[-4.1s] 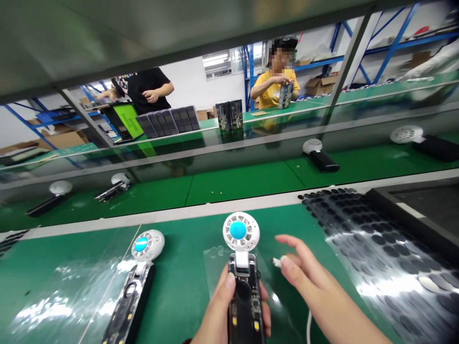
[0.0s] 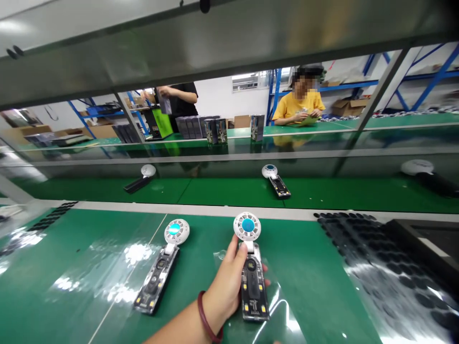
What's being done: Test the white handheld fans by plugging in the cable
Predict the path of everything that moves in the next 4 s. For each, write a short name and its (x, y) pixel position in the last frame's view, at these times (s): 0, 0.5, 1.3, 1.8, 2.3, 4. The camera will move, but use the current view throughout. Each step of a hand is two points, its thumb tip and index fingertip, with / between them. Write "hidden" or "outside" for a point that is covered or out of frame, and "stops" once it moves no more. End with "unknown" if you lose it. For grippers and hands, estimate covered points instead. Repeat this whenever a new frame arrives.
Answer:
white charging cable: (274, 310) (275, 271) (263, 265) (261, 267) (260, 273) (286, 275)
left hand: (246, 243)/(242, 233) (250, 250)/(242, 234) (251, 252)/(244, 235) (251, 251)/(245, 236) (249, 251)/(244, 237) (262, 263)/(267, 255)

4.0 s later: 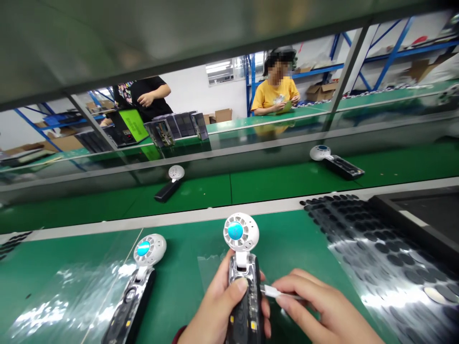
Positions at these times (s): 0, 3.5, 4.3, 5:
white handheld fan with dark handle: (245, 280) (340, 175) stops
white handheld fan with dark handle: (170, 183) (240, 300) (241, 294) (242, 294)
white charging cable: (273, 292) hidden (252, 310) (259, 315)
left hand: (247, 276)/(253, 263) (241, 275)/(239, 259) (229, 270)/(241, 256) (232, 271)/(243, 259)

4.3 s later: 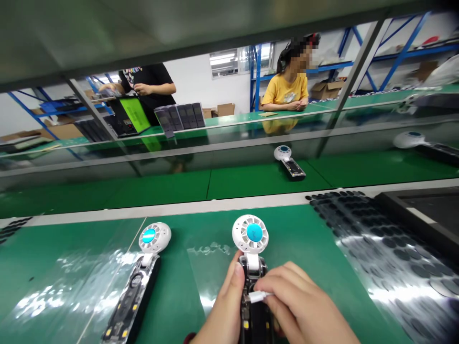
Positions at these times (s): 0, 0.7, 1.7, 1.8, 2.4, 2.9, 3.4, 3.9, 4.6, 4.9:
white handheld fan with dark handle: (253, 281) (255, 281) (272, 300) (273, 302) (275, 304) (275, 304) (274, 305) (261, 292) stops
white charging cable: (259, 297) (264, 303) (296, 285) (298, 289) (296, 290) (296, 291) (295, 297) (280, 295) (279, 316) (285, 292)
left hand: (237, 258)/(247, 246) (239, 260)/(249, 249) (282, 336)/(282, 276) (283, 342)/(283, 273) outside/(288, 275) outside/(286, 269) outside/(277, 267) (247, 280)/(256, 267) (252, 291)/(262, 269) (246, 280)/(265, 274)
right hand: (270, 291)/(255, 299) (272, 291)/(261, 300) (271, 278)/(259, 269) (271, 283)/(259, 269) (272, 283)/(262, 272) (271, 285)/(261, 271) (273, 294)/(262, 287) (275, 321)/(258, 280) (265, 320)/(261, 299) (265, 299)/(258, 283)

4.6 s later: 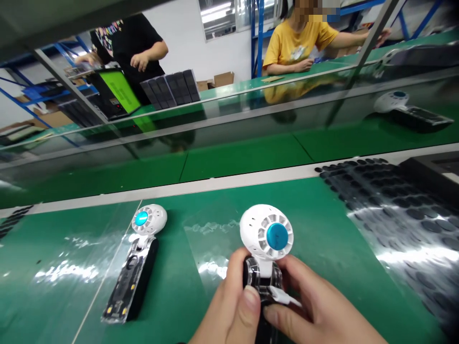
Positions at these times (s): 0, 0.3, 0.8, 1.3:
white charging cable: (282, 296) (290, 274) (280, 282) (275, 285)
left hand: (250, 275)/(262, 248) (243, 264)/(266, 253) (242, 266)/(264, 253) (259, 289)/(258, 245)
right hand: (266, 301)/(261, 278) (266, 282)/(258, 263) (269, 301)/(254, 260) (263, 297)/(255, 269)

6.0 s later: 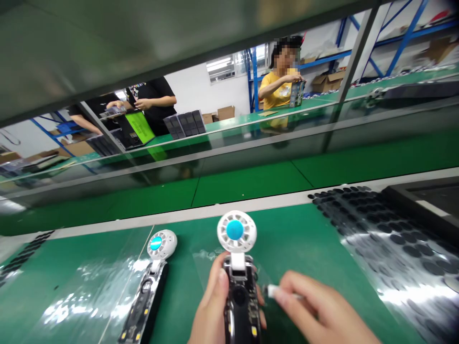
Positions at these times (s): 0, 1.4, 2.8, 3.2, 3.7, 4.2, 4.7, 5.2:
white handheld fan with dark handle: (240, 280) (266, 288) stops
white charging cable: (273, 291) (283, 281) (280, 283) stops
left hand: (220, 260)/(233, 253) (277, 330)/(248, 252) (279, 336)/(245, 254) (280, 340)/(245, 254) (278, 338)/(246, 253) (274, 334)/(248, 251) unknown
right hand: (287, 277)/(304, 308) (275, 277)/(263, 260) (282, 272)/(266, 260) (282, 273)/(266, 261) (278, 271)/(267, 262) stops

